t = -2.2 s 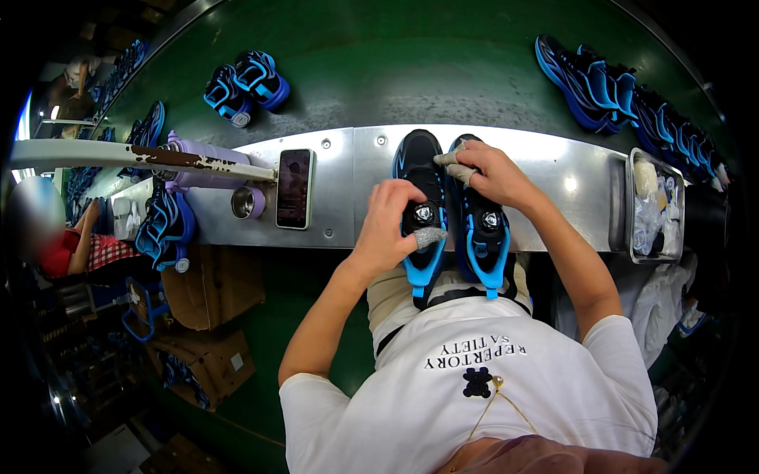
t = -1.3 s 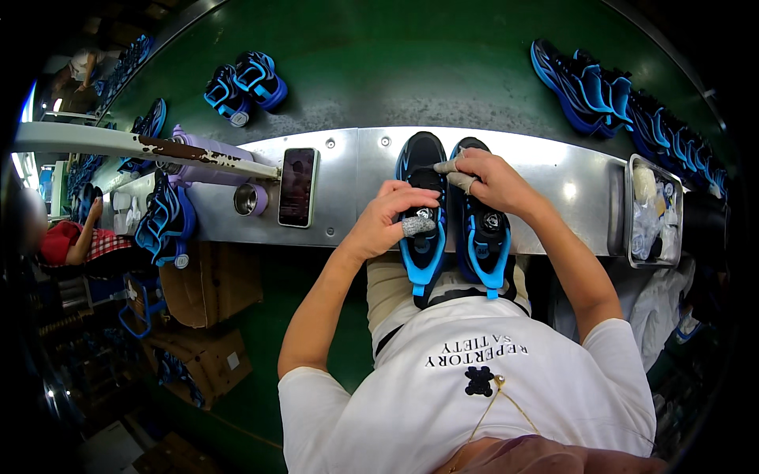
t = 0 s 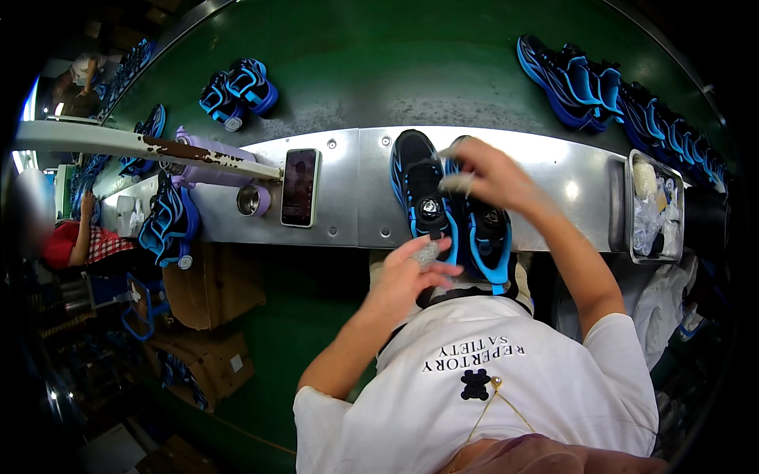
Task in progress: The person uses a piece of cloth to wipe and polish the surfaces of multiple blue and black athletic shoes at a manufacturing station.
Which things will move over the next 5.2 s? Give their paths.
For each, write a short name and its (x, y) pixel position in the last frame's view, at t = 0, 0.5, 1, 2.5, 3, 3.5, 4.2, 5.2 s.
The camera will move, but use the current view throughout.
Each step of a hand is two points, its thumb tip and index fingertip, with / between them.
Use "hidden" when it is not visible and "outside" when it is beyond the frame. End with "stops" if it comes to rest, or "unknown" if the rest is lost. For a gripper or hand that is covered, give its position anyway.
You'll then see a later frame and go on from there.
black and blue athletic shoe: (425, 207) (432, 209) (440, 207) (451, 191) (361, 72) stops
black and blue athletic shoe: (483, 216) (483, 216) (483, 216) (503, 200) (438, 68) stops
black and blue athletic shoe: (556, 84) (556, 84) (556, 84) (556, 84) (547, 82) (479, 170) (472, 189) (475, 190)
black and blue athletic shoe: (595, 88) (595, 88) (595, 88) (595, 88) (591, 84) (551, 158) (541, 200) (552, 209)
left hand: (425, 239)/(438, 234) (429, 218)/(416, 203) (419, 221)/(421, 241) (493, 233)/(480, 236) (435, 105)/(435, 100) (490, 215)/(460, 177) (468, 187)/(481, 159) (498, 193)/(500, 178)
right hand: (449, 190)/(443, 158) (436, 234)/(423, 184) (443, 227)/(433, 185) (522, 164)/(512, 154) (567, 116)/(571, 89) (522, 223)/(522, 201) (542, 201)/(530, 170) (549, 217)/(536, 193)

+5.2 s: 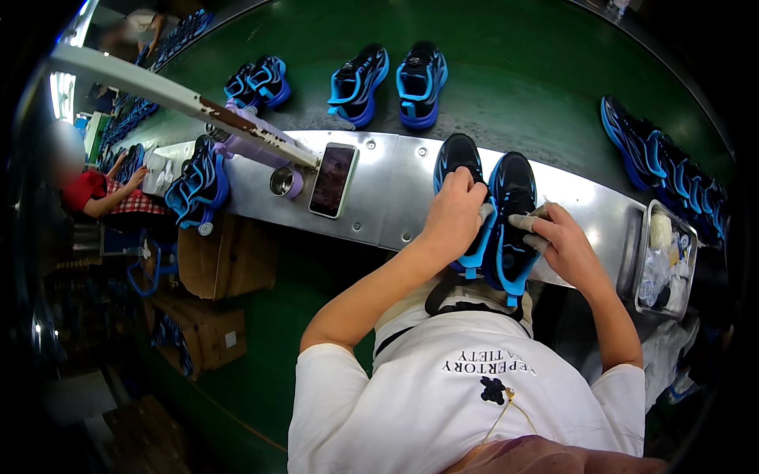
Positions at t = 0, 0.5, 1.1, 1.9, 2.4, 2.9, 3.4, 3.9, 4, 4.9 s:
black and blue athletic shoe: (463, 204) (459, 204) (466, 206) (466, 206) (466, 206) (466, 206) (466, 206) (466, 206) (466, 206) (476, 213)
black and blue athletic shoe: (514, 225) (525, 223) (527, 220) (532, 217) (545, 218) (553, 220) (558, 220) (561, 218) (560, 218) (578, 221)
left hand: (480, 209)/(484, 195) (464, 214)/(481, 206) (520, 259)/(533, 254) (527, 259)/(539, 258) (529, 262)/(539, 260) (529, 261)/(538, 259) (527, 264)/(536, 259) (525, 268)/(539, 260) (526, 268)/(539, 261) (495, 227)/(506, 212)
right hand: (528, 240)/(517, 213) (526, 239)/(518, 213) (528, 246)/(498, 210) (529, 244)/(505, 205) (532, 243)/(515, 200) (532, 244)/(514, 203) (535, 243)/(512, 212) (537, 249)/(514, 209) (536, 251)/(509, 219) (470, 162)/(464, 135)

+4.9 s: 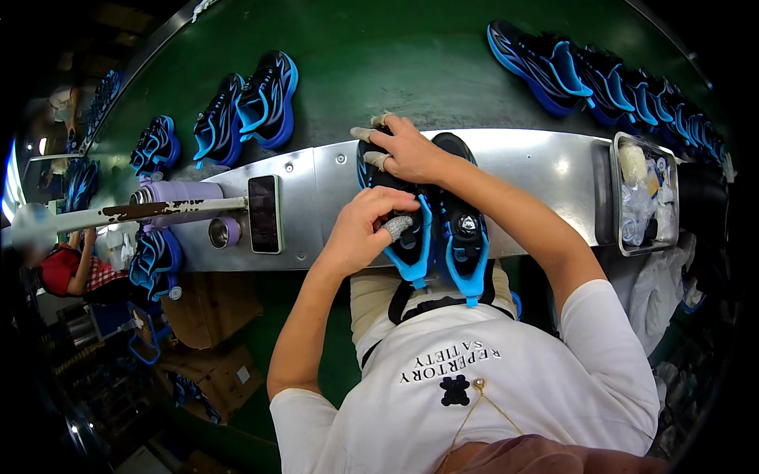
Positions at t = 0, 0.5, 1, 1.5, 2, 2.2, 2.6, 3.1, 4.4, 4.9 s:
black and blue athletic shoe: (397, 207) (403, 206) (407, 208) (412, 207) (414, 206) (416, 206) (418, 207) (423, 206) (430, 202) (438, 204)
left hand: (408, 225)/(415, 204) (416, 223)/(414, 194) (418, 216)/(418, 181) (427, 224)/(424, 193) (426, 223)/(425, 190) (433, 213)/(410, 197) (441, 216)/(426, 201) (440, 212)/(411, 198) (444, 246)/(451, 221) (456, 236)/(464, 221)
right hand: (371, 157)/(356, 130) (378, 153)/(360, 129) (384, 153)/(364, 130) (389, 152)/(370, 129) unknown

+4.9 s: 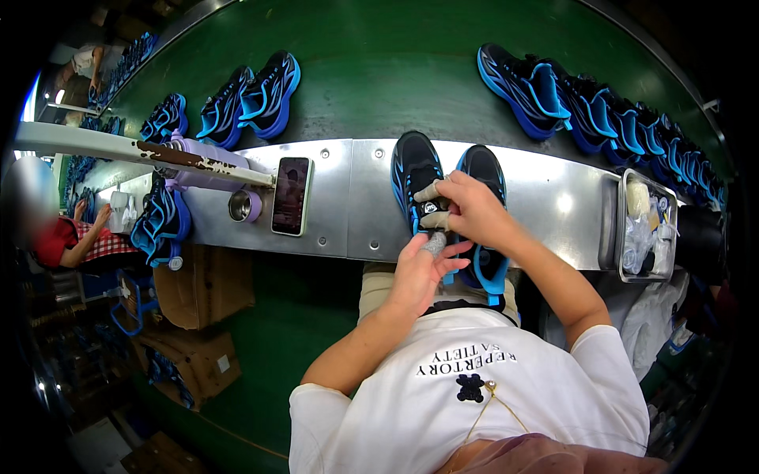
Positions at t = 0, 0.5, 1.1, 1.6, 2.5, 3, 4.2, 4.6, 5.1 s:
black and blue athletic shoe: (423, 204) (437, 197) (344, 77) stops
black and blue athletic shoe: (483, 222) (491, 212) (395, 73) stops
black and blue athletic shoe: (523, 92) (523, 92) (521, 91) (545, 114) (452, 210) (454, 207) (460, 214) (466, 214) (475, 215)
black and blue athletic shoe: (580, 107) (580, 107) (580, 107) (594, 112) (524, 220) (537, 216) (554, 240) (566, 241) (562, 246)
left hand: (440, 240)/(451, 228) (483, 250)/(469, 250) (437, 146)/(439, 140) (449, 244)/(459, 235) (445, 206)/(456, 177) (449, 219)/(466, 190) (464, 239)/(481, 204) (477, 238)/(482, 196) (347, 222)/(316, 203)
right hand: (431, 220)/(424, 197) (517, 176)/(503, 171) (543, 125)/(548, 113) (572, 148)/(578, 131) (511, 218)/(497, 191) (510, 219)/(496, 191) (508, 267)/(504, 221) (515, 263)/(513, 227) (530, 251)/(517, 224)

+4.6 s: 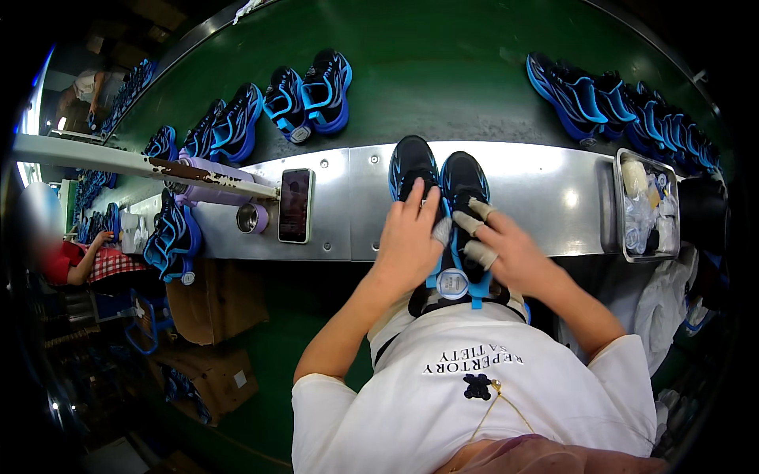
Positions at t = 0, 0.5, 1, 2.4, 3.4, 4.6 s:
black and blue athletic shoe: (416, 207) (426, 208) (429, 208) (437, 206) stops
black and blue athletic shoe: (468, 222) (473, 225) (478, 224) (488, 222) stops
left hand: (434, 230)/(434, 188) (322, 225)/(294, 210) (441, 224)/(445, 202) (488, 263)/(500, 257) (494, 260)/(507, 253) (493, 266)/(509, 253)
right hand: (470, 251)/(464, 215) (488, 239)/(469, 213) (494, 238)/(479, 217) (492, 238)/(463, 209) (491, 249)/(457, 209) (490, 250)/(461, 219)

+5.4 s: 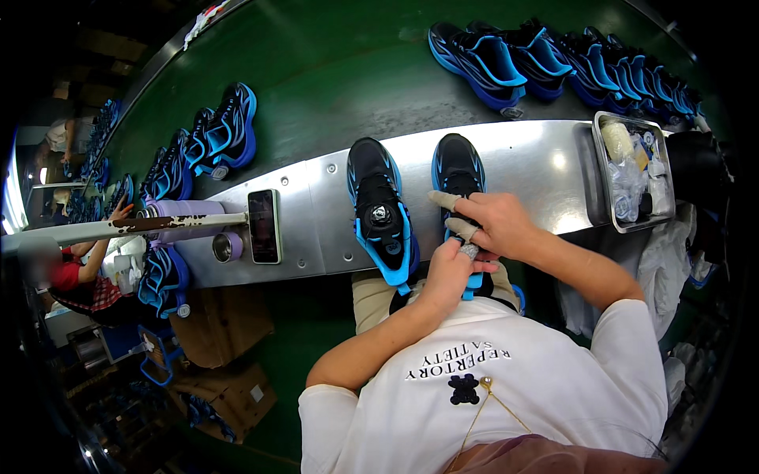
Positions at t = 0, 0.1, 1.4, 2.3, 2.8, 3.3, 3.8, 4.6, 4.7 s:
left hand: (473, 246)/(487, 238) (473, 247)/(487, 239) (465, 225)/(451, 214) (445, 231)/(471, 205) (394, 213)/(387, 192) (386, 231)/(386, 198) (399, 226)/(394, 195) (396, 223)/(394, 197) (396, 229)/(399, 199)
right hand: (455, 227)/(438, 200) (456, 225)/(439, 192) (456, 244)/(458, 176) (466, 224)/(459, 182) (470, 169)/(458, 155) (369, 171)/(355, 144) (375, 172)/(357, 146) (379, 169)/(360, 147) (383, 167)/(363, 145)

